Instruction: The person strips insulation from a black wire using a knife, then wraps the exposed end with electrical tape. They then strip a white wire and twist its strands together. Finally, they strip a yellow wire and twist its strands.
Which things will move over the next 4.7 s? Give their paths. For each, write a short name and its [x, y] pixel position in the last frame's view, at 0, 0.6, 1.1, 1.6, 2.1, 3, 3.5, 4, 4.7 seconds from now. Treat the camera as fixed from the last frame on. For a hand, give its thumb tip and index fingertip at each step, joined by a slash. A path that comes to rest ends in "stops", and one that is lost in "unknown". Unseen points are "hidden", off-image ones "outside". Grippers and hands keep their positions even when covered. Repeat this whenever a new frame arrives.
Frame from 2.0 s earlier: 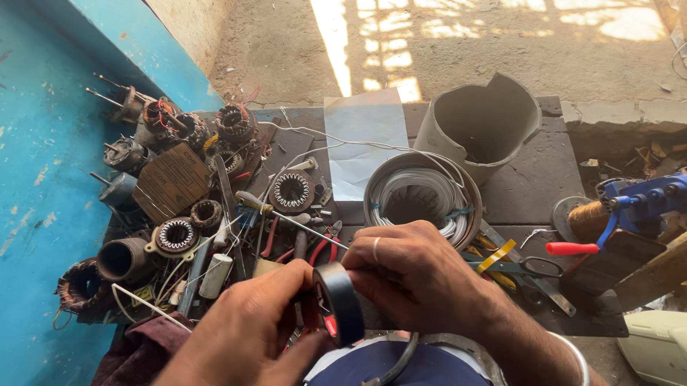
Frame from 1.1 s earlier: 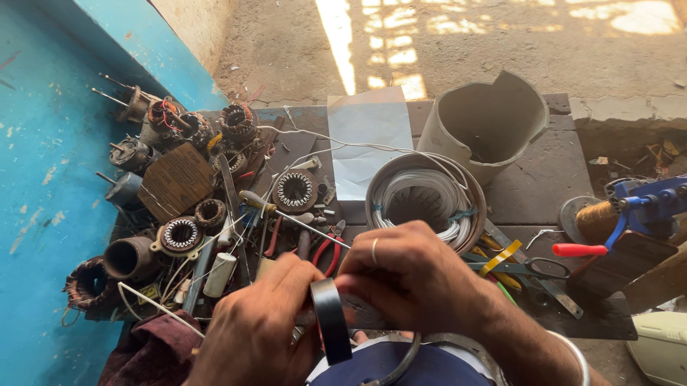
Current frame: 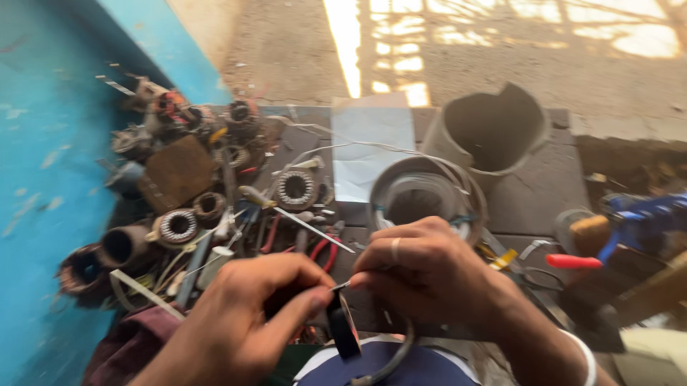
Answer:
black electrical tape roll: [343, 325] [341, 343] [327, 254] [340, 322] [350, 364] [329, 356] [325, 337] [309, 259] [333, 374]
black and gray spliced cable: [339, 286] [351, 270] [348, 294] [342, 299] [344, 289] [345, 297] [301, 317] [336, 307] [334, 321]
left hand: [317, 303]/[319, 299] [357, 300]/[352, 281] [343, 287]/[333, 257] [318, 324]/[323, 315] [335, 321]/[332, 310] [319, 308]/[317, 311] [319, 302]/[315, 282] [334, 289]/[327, 273] [311, 372]/[338, 337]
right hand: [357, 285]/[366, 280] [366, 266]/[375, 267] [367, 289]/[378, 285] [357, 303]/[358, 292] [358, 290]/[359, 286] [357, 301]/[356, 296] [351, 295]/[358, 295] [349, 308]/[368, 305] [355, 320]/[357, 311]

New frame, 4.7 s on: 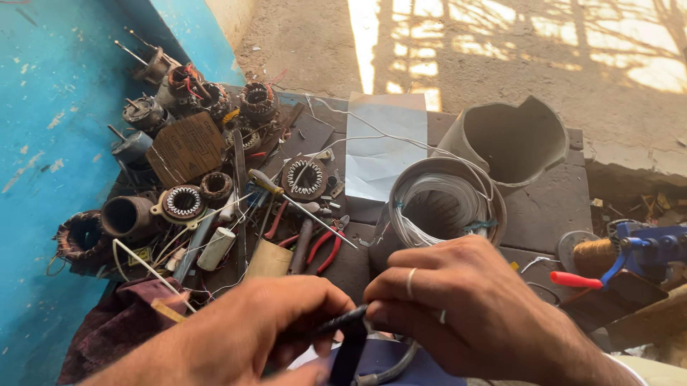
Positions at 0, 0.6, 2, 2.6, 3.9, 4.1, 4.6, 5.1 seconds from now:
black electrical tape roll: [343, 370] [361, 362] [352, 376] [348, 375] [339, 378] [350, 372] [337, 236] [347, 373]
black and gray spliced cable: [349, 316] [375, 297] [350, 322] [362, 306] [361, 325] [368, 318] [357, 300] [378, 320]
left hand: [321, 366]/[350, 333] [369, 320]/[361, 284] [327, 354]/[337, 330] [374, 326]/[364, 313] [359, 365]/[343, 335] [378, 339]/[356, 312] [358, 283]/[367, 252] [355, 311]/[352, 310]
right hand: [373, 317]/[375, 308] [383, 298]/[384, 303] [367, 325]/[365, 313] [379, 313]/[383, 310] [382, 330]/[383, 318] [387, 325]/[388, 317] [375, 312]/[382, 299] [391, 330]/[392, 316]

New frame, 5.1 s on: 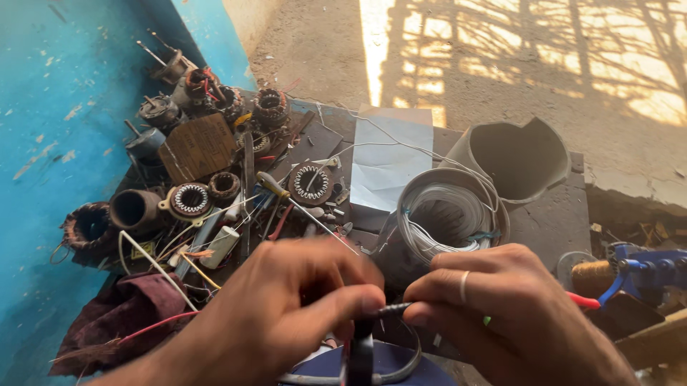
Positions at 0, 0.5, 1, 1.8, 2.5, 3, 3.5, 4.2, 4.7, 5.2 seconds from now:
black electrical tape roll: [359, 359] [357, 366] [355, 373] [344, 253] [373, 300] [397, 339] [351, 250] [368, 302] [387, 358] [399, 214]
black and gray spliced cable: [392, 310] [380, 312] [382, 320] [382, 289] [407, 315] [401, 314] [395, 313] [401, 334] [412, 313] [420, 263]
left hand: [370, 300]/[365, 301] [317, 341]/[372, 312] [337, 347]/[357, 329] [372, 257]/[375, 241] [376, 337]/[379, 320] [397, 319]/[398, 293] [390, 297]/[379, 273] [369, 345]/[374, 333] [397, 333]/[381, 319] [421, 250]/[411, 249]
right hand: [405, 319]/[405, 307] [404, 322]/[393, 307] [396, 327]/[401, 317] [400, 302]/[407, 288] [437, 326]/[430, 312] [430, 317]/[424, 320] [417, 325]/[421, 317] [427, 345]/[423, 324] [428, 320]/[423, 317] [438, 277]/[446, 269]

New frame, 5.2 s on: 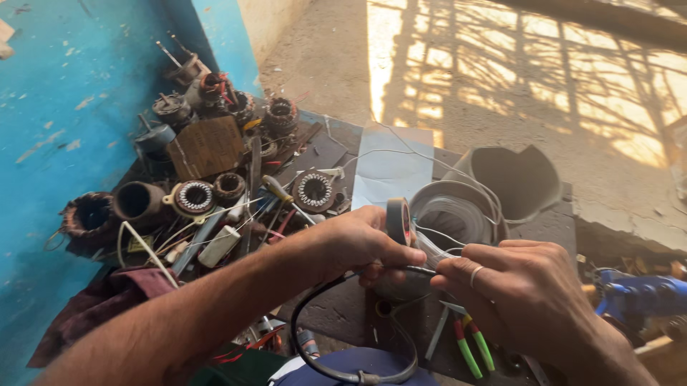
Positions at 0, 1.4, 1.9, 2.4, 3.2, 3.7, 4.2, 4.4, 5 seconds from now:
black electrical tape roll: [399, 223] [417, 250] [403, 209] [420, 241] [415, 288] [415, 233] [418, 302] [386, 311] [396, 215]
black and gray spliced cable: [419, 270] [462, 247] [456, 239] [444, 269] [453, 253] [429, 272] [434, 271] [438, 274] [430, 251]
left hand: [420, 259]/[409, 257] [442, 316]/[443, 274] [461, 224]/[433, 208] [440, 263]/[434, 230] [444, 267]/[426, 250] [424, 261]/[428, 254] [397, 303]/[415, 295] [410, 341]/[407, 311] [423, 240]/[416, 234]
right hand: [436, 284]/[444, 277] [480, 247]/[480, 245] [468, 246]/[472, 240] [459, 270]/[459, 258] [463, 261]/[462, 248] [449, 267]/[446, 256] [458, 268]/[459, 255] [458, 271]/[460, 258] [448, 255]/[453, 247]

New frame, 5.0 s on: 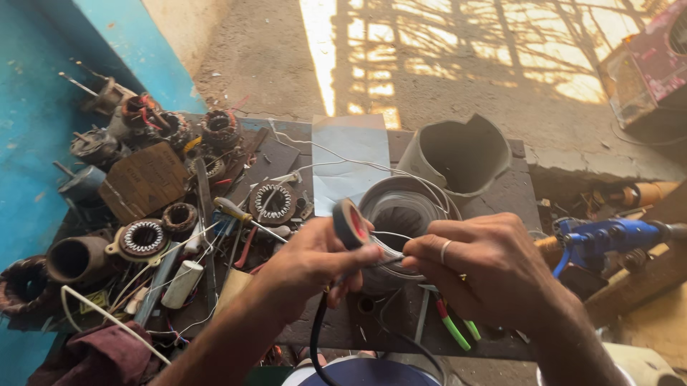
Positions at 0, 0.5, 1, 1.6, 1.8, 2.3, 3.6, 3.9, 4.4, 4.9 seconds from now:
black electrical tape roll: [351, 224] [384, 298] hidden hidden hidden [507, 255] [549, 236] [519, 231] [480, 262] [521, 294]
black and gray spliced cable: [390, 258] [408, 246] [433, 218] [435, 187] [444, 212] [421, 236] [414, 255] [414, 296] [443, 344] [573, 288]
left hand: [382, 248]/[376, 238] [397, 260]/[378, 268] [393, 222]/[381, 225] [399, 178]/[383, 186] [423, 192]/[406, 195] [392, 257]/[369, 241] [357, 280]/[349, 273] [350, 340]/[357, 335] outside/[402, 380] outside
right hand: [407, 262]/[410, 252] [418, 246]/[426, 233] [379, 249]/[375, 218] [384, 247]/[368, 243] [414, 308]/[403, 277] [464, 245]/[470, 238] [523, 230]/[518, 220] [522, 227]/[506, 231] [481, 253]/[484, 245] [610, 316]/[541, 311]

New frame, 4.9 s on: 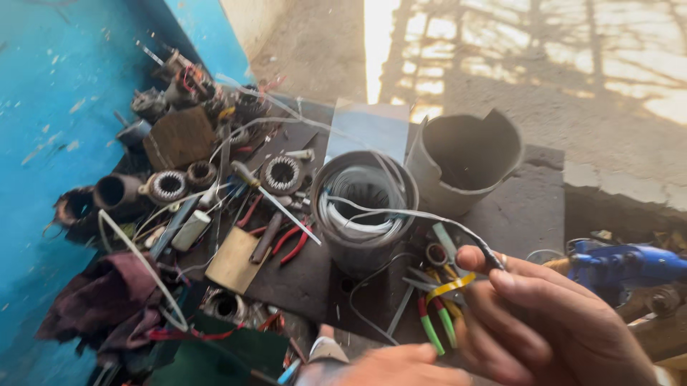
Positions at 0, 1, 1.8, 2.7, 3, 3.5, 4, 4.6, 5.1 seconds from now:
black and gray spliced cable: [488, 255] [463, 236] [517, 212] [547, 200] [546, 194] [547, 219] [551, 222] [542, 213] [493, 212]
left hand: outside/[369, 385] [291, 241]/[308, 237] [335, 231]/[350, 211] [375, 215]/[375, 211] [369, 196]/[374, 179] [341, 189]/[365, 182] [337, 203]/[362, 193] [347, 211]/[360, 199] [355, 211]/[361, 205]
right hand: [514, 285]/[456, 275] [553, 245]/[543, 256] [612, 235]/[615, 228] [654, 214]/[658, 208] [667, 218]/[661, 213] [656, 262]/[653, 261] [663, 266]/[655, 264] [655, 257]/[635, 250] [488, 248]/[468, 212]

